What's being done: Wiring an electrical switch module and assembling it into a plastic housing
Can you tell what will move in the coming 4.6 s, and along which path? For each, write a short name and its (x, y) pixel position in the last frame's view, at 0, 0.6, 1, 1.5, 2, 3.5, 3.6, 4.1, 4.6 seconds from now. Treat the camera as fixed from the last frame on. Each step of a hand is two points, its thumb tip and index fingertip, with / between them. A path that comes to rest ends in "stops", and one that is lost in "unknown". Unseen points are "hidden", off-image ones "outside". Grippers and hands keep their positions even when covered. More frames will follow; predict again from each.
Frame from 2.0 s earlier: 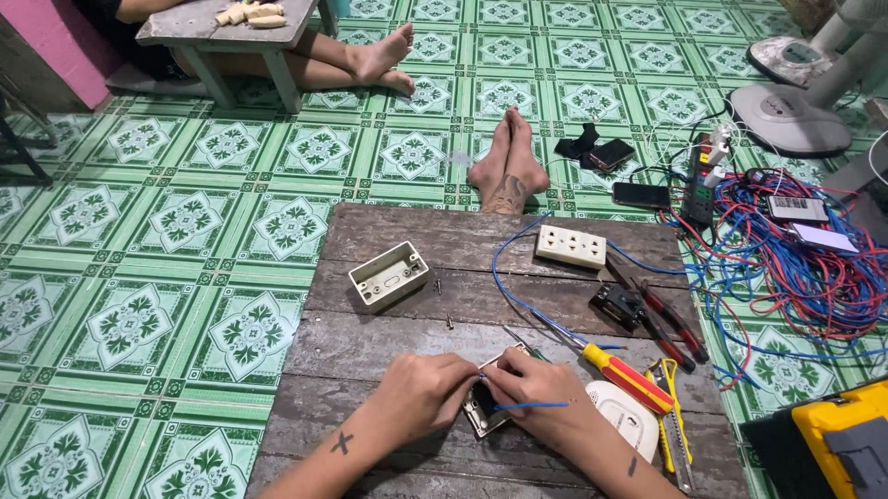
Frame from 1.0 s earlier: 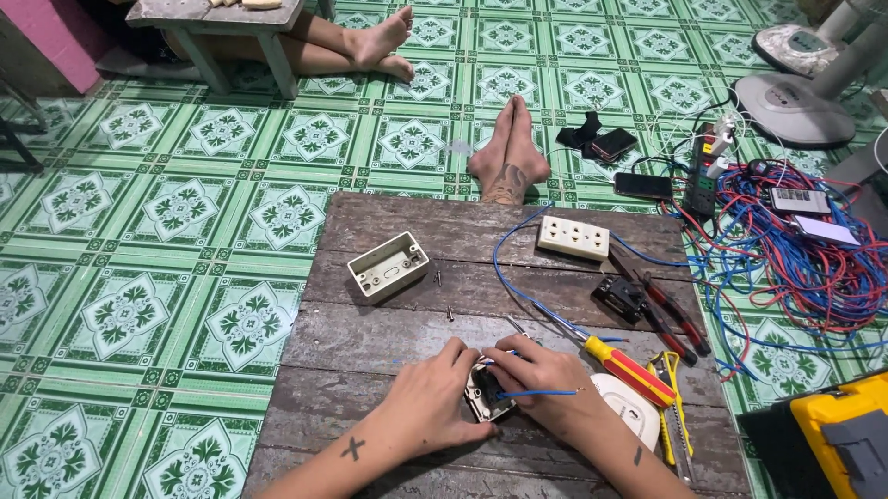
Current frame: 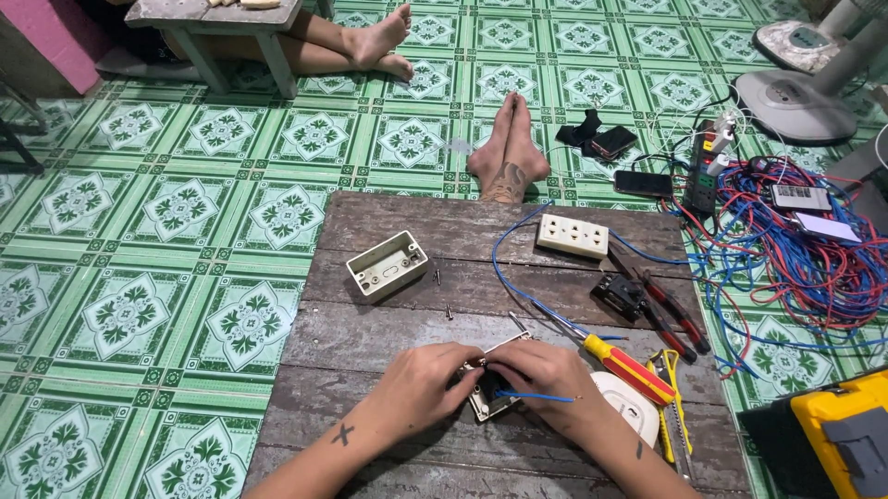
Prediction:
left hand: (474, 375)/(476, 355) (473, 369)/(475, 361) (476, 370)/(473, 362) (472, 371)/(473, 373) (474, 372)/(476, 375) (472, 368)/(477, 362) (470, 370)/(474, 372) (487, 415)/(480, 332) (487, 410)/(481, 339)

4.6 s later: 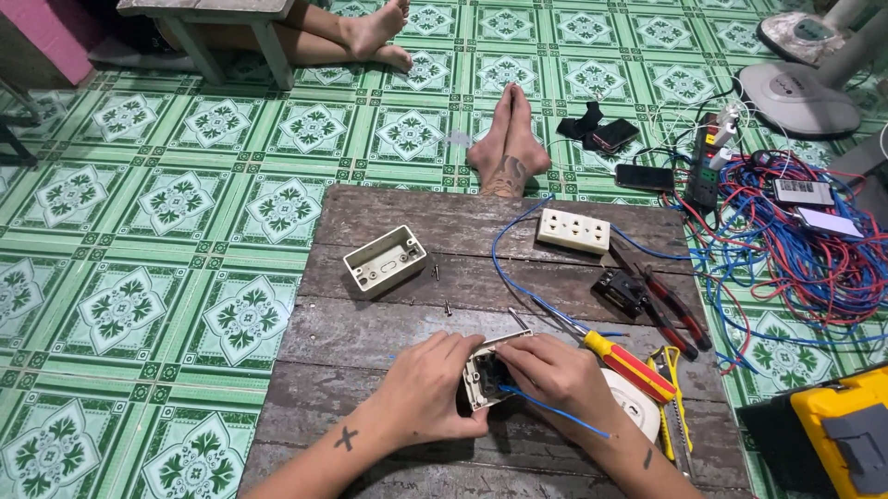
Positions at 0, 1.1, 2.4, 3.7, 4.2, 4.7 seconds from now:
left hand: (483, 407)/(478, 336) (498, 414)/(491, 336) (508, 422)/(499, 345) (510, 431)/(505, 347) (511, 433)/(505, 349) (515, 435)/(507, 345)
right hand: (506, 366)/(500, 352) (538, 389)/(518, 354) (528, 384)/(526, 370) (533, 386)/(527, 372) (531, 386)/(528, 366) (528, 379)/(530, 353)

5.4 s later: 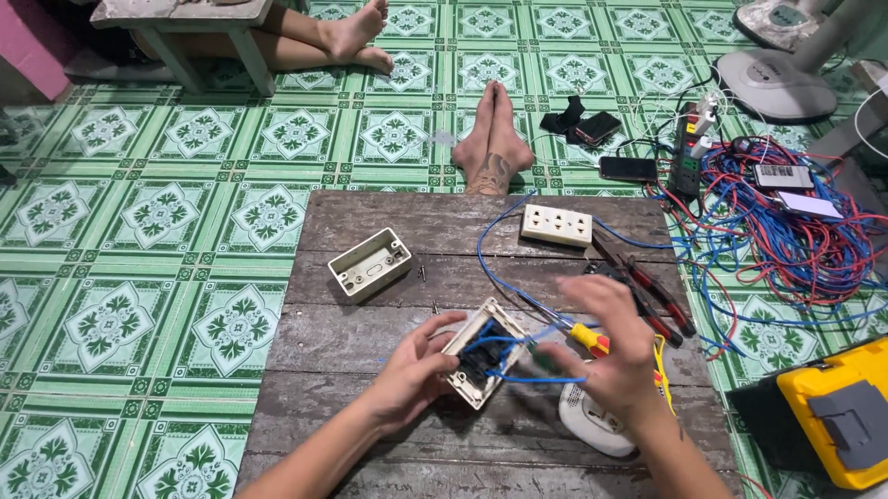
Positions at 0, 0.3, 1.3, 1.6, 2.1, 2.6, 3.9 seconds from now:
cream switch module with blue wires: (483, 353) (463, 337) (458, 335) (456, 333) (458, 334) (469, 339) (469, 339)
left hand: (460, 367)/(469, 315) (431, 367)/(449, 316) (441, 336)/(445, 279) (439, 338)/(443, 282) (450, 353)/(433, 286) (474, 373)/(435, 299) (474, 373)/(439, 302)
right hand: (531, 348)/(559, 289) (538, 338)/(531, 323) (531, 365)/(533, 355) (539, 352)/(533, 336) (535, 360)/(534, 340) (507, 371)/(501, 359) (505, 375)/(499, 354)

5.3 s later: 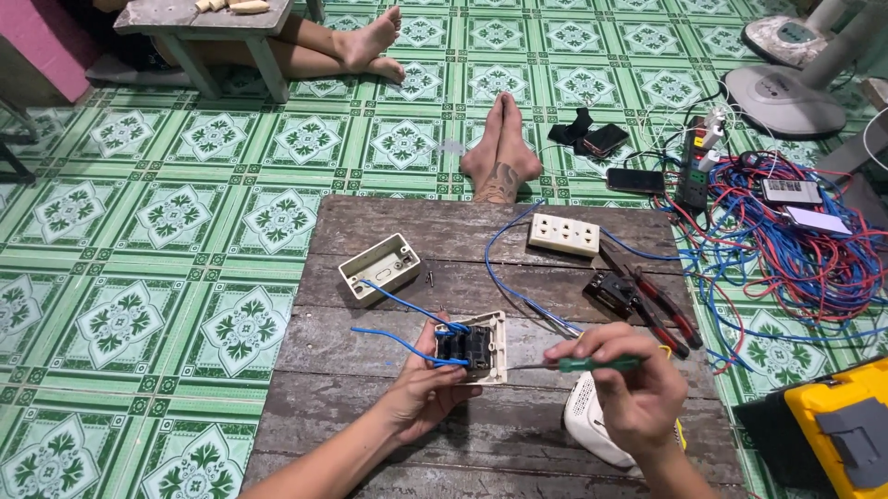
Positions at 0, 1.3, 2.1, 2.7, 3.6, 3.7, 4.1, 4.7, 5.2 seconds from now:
green-handled screwdriver: (572, 365) (552, 373) (551, 376) (553, 372) (551, 377) (552, 372) (548, 380) (548, 372) (550, 369)
right hand: (597, 377)/(598, 357) (560, 386)/(583, 378) (570, 391)/(565, 369) (563, 383)/(578, 354) (558, 398)/(574, 376) (579, 388)/(576, 349) (554, 398)/(567, 380) (556, 385)/(572, 362) (564, 391)/(581, 366)

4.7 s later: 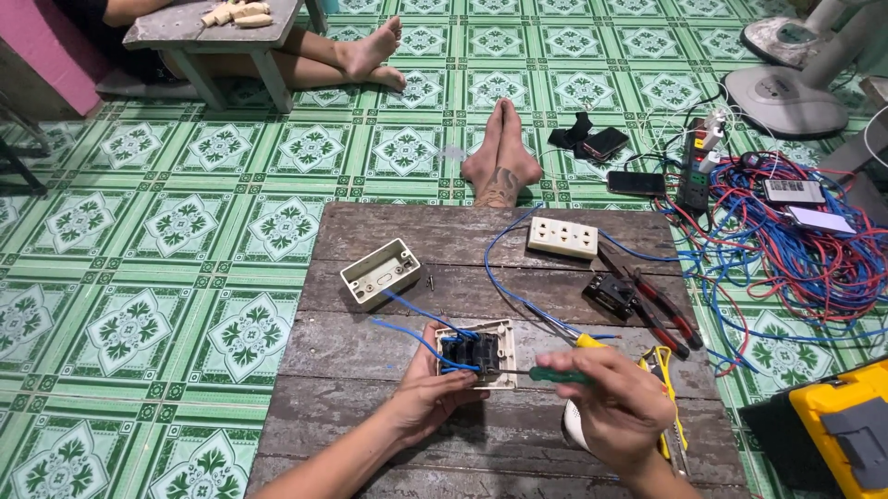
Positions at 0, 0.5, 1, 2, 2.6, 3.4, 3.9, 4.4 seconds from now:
cream switch module with blue wires: (475, 353) (474, 353) (469, 349) (469, 346) (465, 345) (497, 403) (484, 424) (488, 432)
green-handled screwdriver: (547, 374) (549, 371) (543, 367) (542, 367) (543, 368) (577, 457) (562, 487) (566, 498)
left hand: (470, 385)/(440, 313) (474, 386)/(448, 309) (470, 376)/(449, 317) (468, 374)/(443, 309) (464, 372)/(439, 305) (493, 432)/(474, 358) (486, 454)/(461, 380) (489, 465)/(467, 382)
right hand: (555, 388)/(570, 363) (563, 393)/(579, 367) (559, 385)/(577, 373) (557, 385)/(575, 383) (555, 391)/(549, 361) (584, 467)/(583, 442) outside/(556, 474) outside/(559, 474)

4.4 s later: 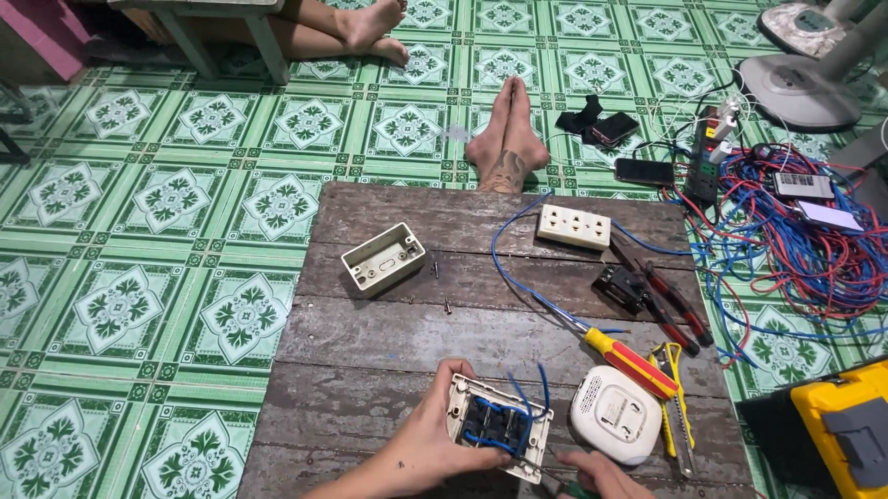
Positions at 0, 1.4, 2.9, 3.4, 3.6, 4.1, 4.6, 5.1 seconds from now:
cream switch module with blue wires: (497, 427) (494, 408) (497, 411) (498, 413) (497, 409) (494, 403) stops
green-handled screwdriver: (565, 485) (555, 461) (556, 468) (554, 469) (564, 466) (556, 459) (556, 459) (553, 452)
left hand: (497, 462)/(475, 373) (493, 443)/(473, 359) (494, 446)/(475, 361) (495, 448)/(478, 361) (494, 443)/(476, 359) (490, 436)/(473, 358) stops
right hand: (558, 493)/(559, 462) (560, 471)/(555, 449) (561, 466)/(545, 483) (558, 478)/(542, 482) (553, 478)/(555, 457) (551, 469)/(536, 464) (557, 464)/(539, 471) (550, 463)/(550, 444)

